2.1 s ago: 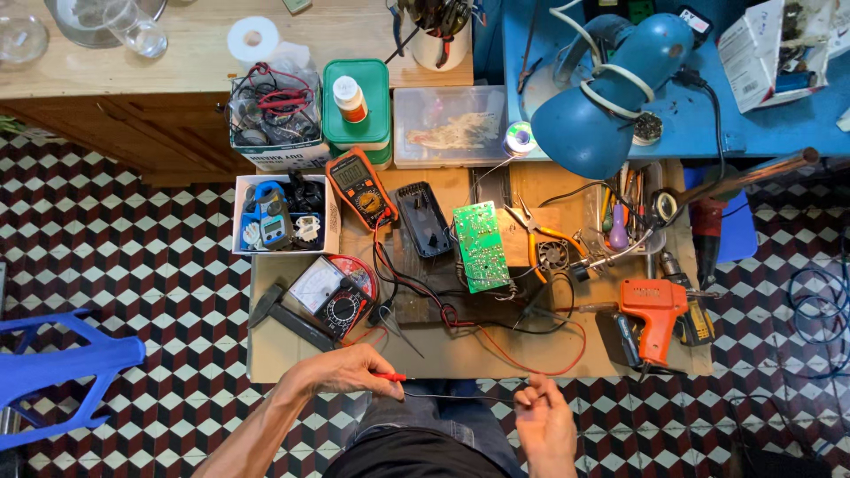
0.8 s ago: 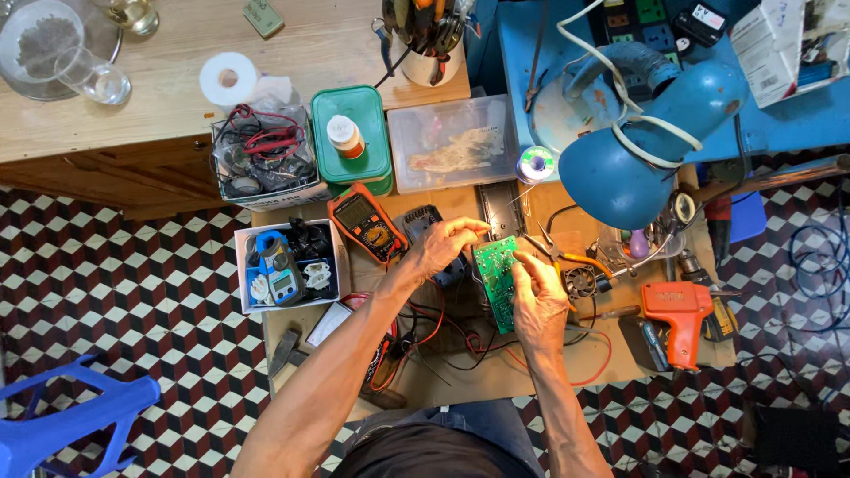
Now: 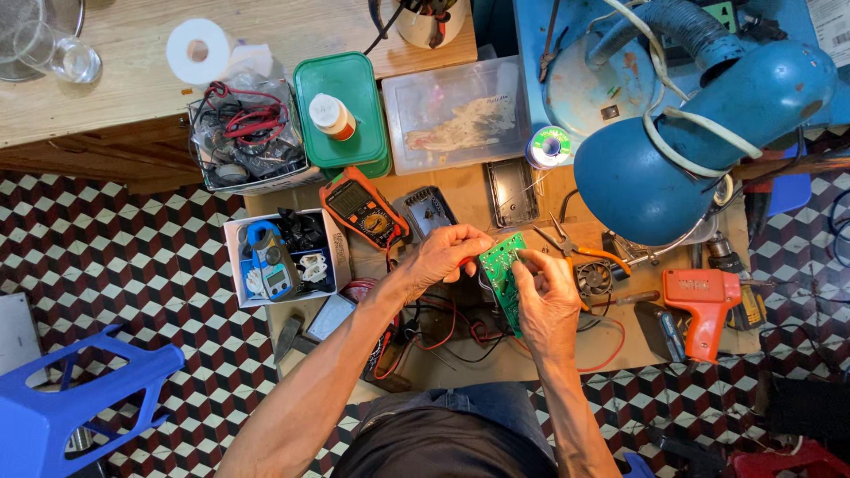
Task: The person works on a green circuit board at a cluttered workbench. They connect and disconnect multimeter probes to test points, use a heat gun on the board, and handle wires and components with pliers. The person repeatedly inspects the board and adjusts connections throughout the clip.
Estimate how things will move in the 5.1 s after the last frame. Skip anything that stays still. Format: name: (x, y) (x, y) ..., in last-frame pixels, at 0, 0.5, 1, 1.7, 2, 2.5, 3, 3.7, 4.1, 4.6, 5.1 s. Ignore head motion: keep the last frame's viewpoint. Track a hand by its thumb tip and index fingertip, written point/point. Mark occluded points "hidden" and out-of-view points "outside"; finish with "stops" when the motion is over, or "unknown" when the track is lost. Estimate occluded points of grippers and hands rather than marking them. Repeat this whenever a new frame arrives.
left hand: (484, 242)/(488, 248) (481, 245)/(493, 247) (482, 247)/(495, 248) (484, 253)/(499, 251) (488, 252)/(499, 252) (497, 249)/(506, 242) (495, 251)/(498, 248) stops

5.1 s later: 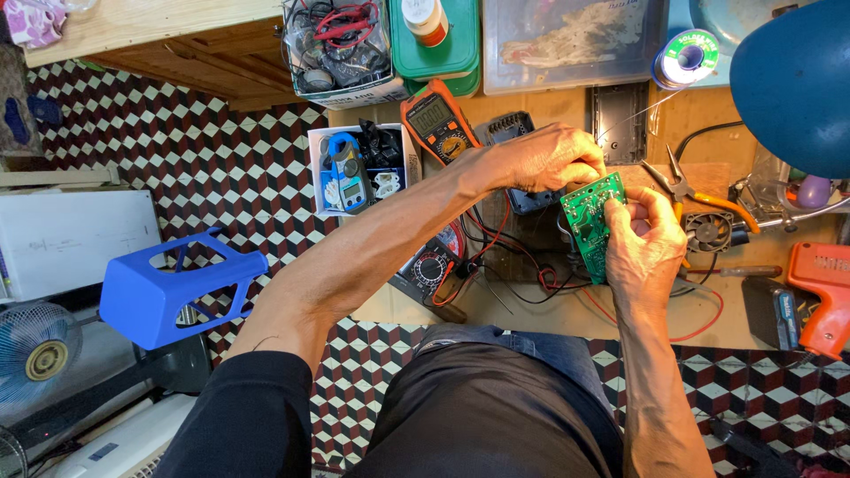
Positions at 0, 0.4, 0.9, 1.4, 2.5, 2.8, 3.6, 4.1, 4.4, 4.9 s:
green circuit board: (595, 226) (597, 224) (601, 221) (604, 219) stops
red multimeter probe: hidden hidden hidden hidden (549, 299) (568, 290) (575, 156) hidden hidden hidden
left hand: (594, 181)/(593, 183) (594, 178)/(591, 181) (602, 177)/(595, 178) (604, 174)/(610, 171) (535, 268)/(540, 266) (534, 237)/(545, 227) (573, 157)/(574, 159) (587, 172)/(602, 170) (598, 177)/(609, 179) (599, 176)/(611, 176)
right hand: (611, 202)/(619, 192) (613, 202)/(621, 192) (615, 200)/(623, 190) (620, 194)/(627, 185) (570, 255)/(550, 239) (565, 256)/(560, 227) (628, 193)/(635, 173) (627, 191)/(630, 180) stops

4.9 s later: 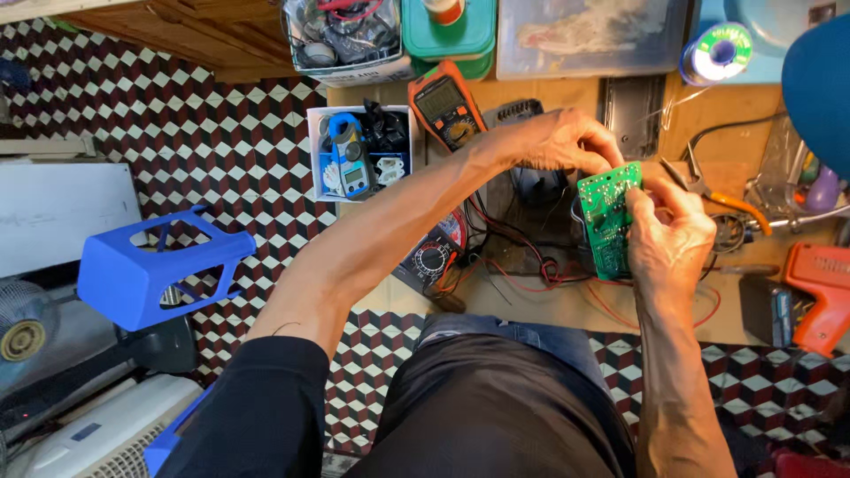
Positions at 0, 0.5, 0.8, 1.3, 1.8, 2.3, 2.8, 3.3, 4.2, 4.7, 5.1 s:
red multimeter probe: hidden hidden hidden hidden hidden (532, 258) (516, 221) stops
black multimeter probe: hidden hidden hidden hidden hidden (551, 270) (527, 235) stops
orange soldering gun: (822, 285) (822, 285) (822, 285) (822, 285) (822, 285) (822, 285) outside (816, 258) (816, 254) outside outside
left hand: (604, 175)/(615, 175) (598, 180)/(603, 178) (596, 173)/(603, 171) (598, 170)/(604, 165) (573, 136)/(588, 132) (485, 211)/(484, 193) (511, 230)/(502, 234) (512, 264)/(507, 253) (511, 275)/(504, 264) (480, 225)/(483, 218) (502, 226)/(510, 220)
right hand: (632, 194)/(635, 184) (620, 196)/(628, 183) (620, 194)/(628, 180) (621, 192)/(630, 179) (649, 208)/(648, 194) (561, 311)/(571, 281) outside (782, 285)/(841, 279) (796, 276)/outside (737, 252)/(746, 235) (679, 219)/(685, 208)

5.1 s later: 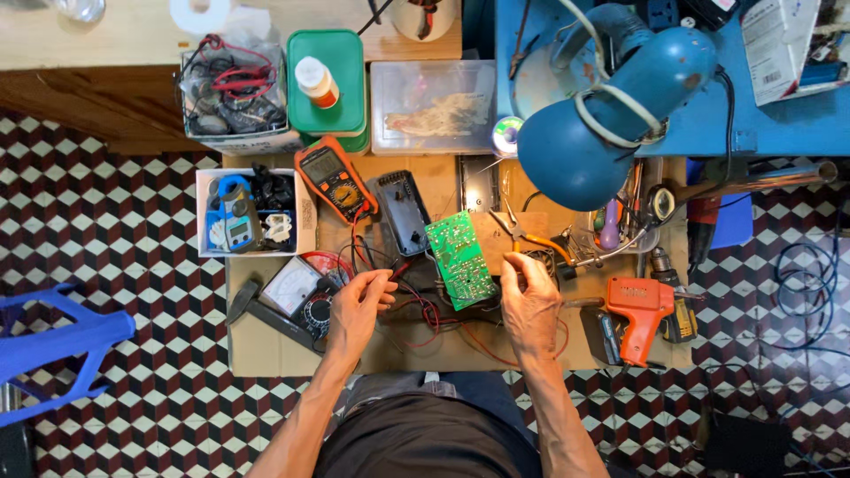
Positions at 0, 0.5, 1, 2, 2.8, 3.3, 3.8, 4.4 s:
green circuit board: (460, 260) (460, 260) (460, 260) (460, 260) (460, 260) (460, 260) (460, 249) (502, 262)
left hand: (380, 277)/(389, 273) (391, 257)/(396, 254) (398, 253)/(399, 250) (462, 262)/(465, 247) (475, 264)/(483, 262) (430, 279)/(446, 284) (387, 247)/(399, 247) (443, 234)/(449, 220)
right hand: (506, 263)/(510, 255) (489, 261)/(491, 254) (475, 251)/(478, 242) (503, 253)/(495, 259) (499, 266)/(489, 273) (457, 275)/(461, 269) (441, 272)/(484, 227) (527, 263)/(498, 246)

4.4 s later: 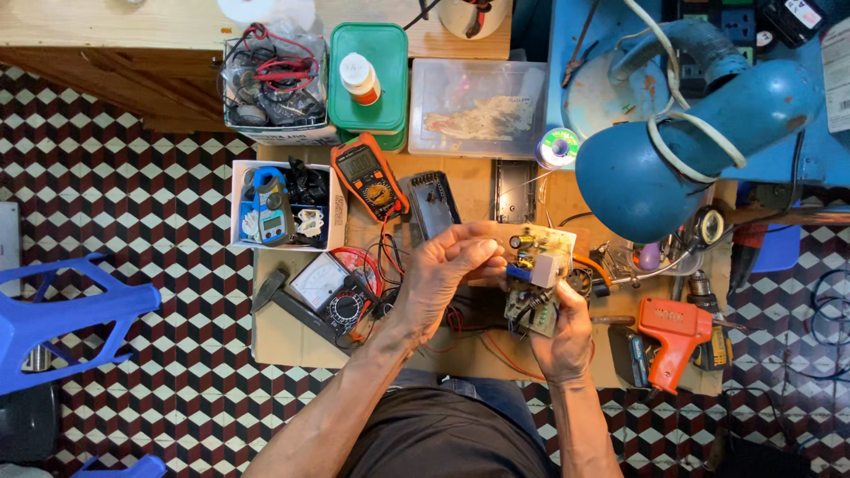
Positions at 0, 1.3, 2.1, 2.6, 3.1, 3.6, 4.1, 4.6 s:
left hand: (483, 247)/(489, 232) (520, 238)/(525, 236) (520, 238)/(517, 238) (516, 233)/(515, 230) (526, 231)/(517, 228) (534, 229)/(526, 227) stops

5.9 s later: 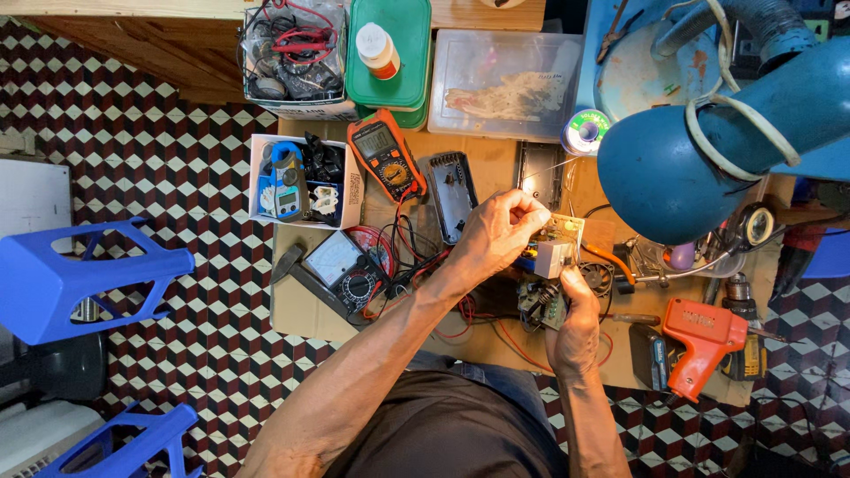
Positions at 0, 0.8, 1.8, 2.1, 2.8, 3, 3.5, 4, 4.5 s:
green circuit board: (550, 270) (533, 264) (500, 252) (492, 254) (505, 244) (506, 245) (509, 243) (541, 240) (540, 250)
left hand: (545, 215)/(540, 217) (525, 213)/(523, 215) (484, 224)/(495, 224) (479, 229)/(488, 225) (490, 228)/(495, 220) (490, 232)/(495, 221) (491, 228)/(493, 212) (536, 228)/(524, 199) (528, 243)/(523, 214)
right hand: (573, 270)/(548, 257) (554, 258)/(541, 240) (507, 236)/(513, 228) (505, 235)/(508, 224) (505, 231)/(501, 233) (508, 231)/(502, 233) (520, 227)/(515, 234) (570, 206)/(568, 203) (553, 227)/(560, 219)

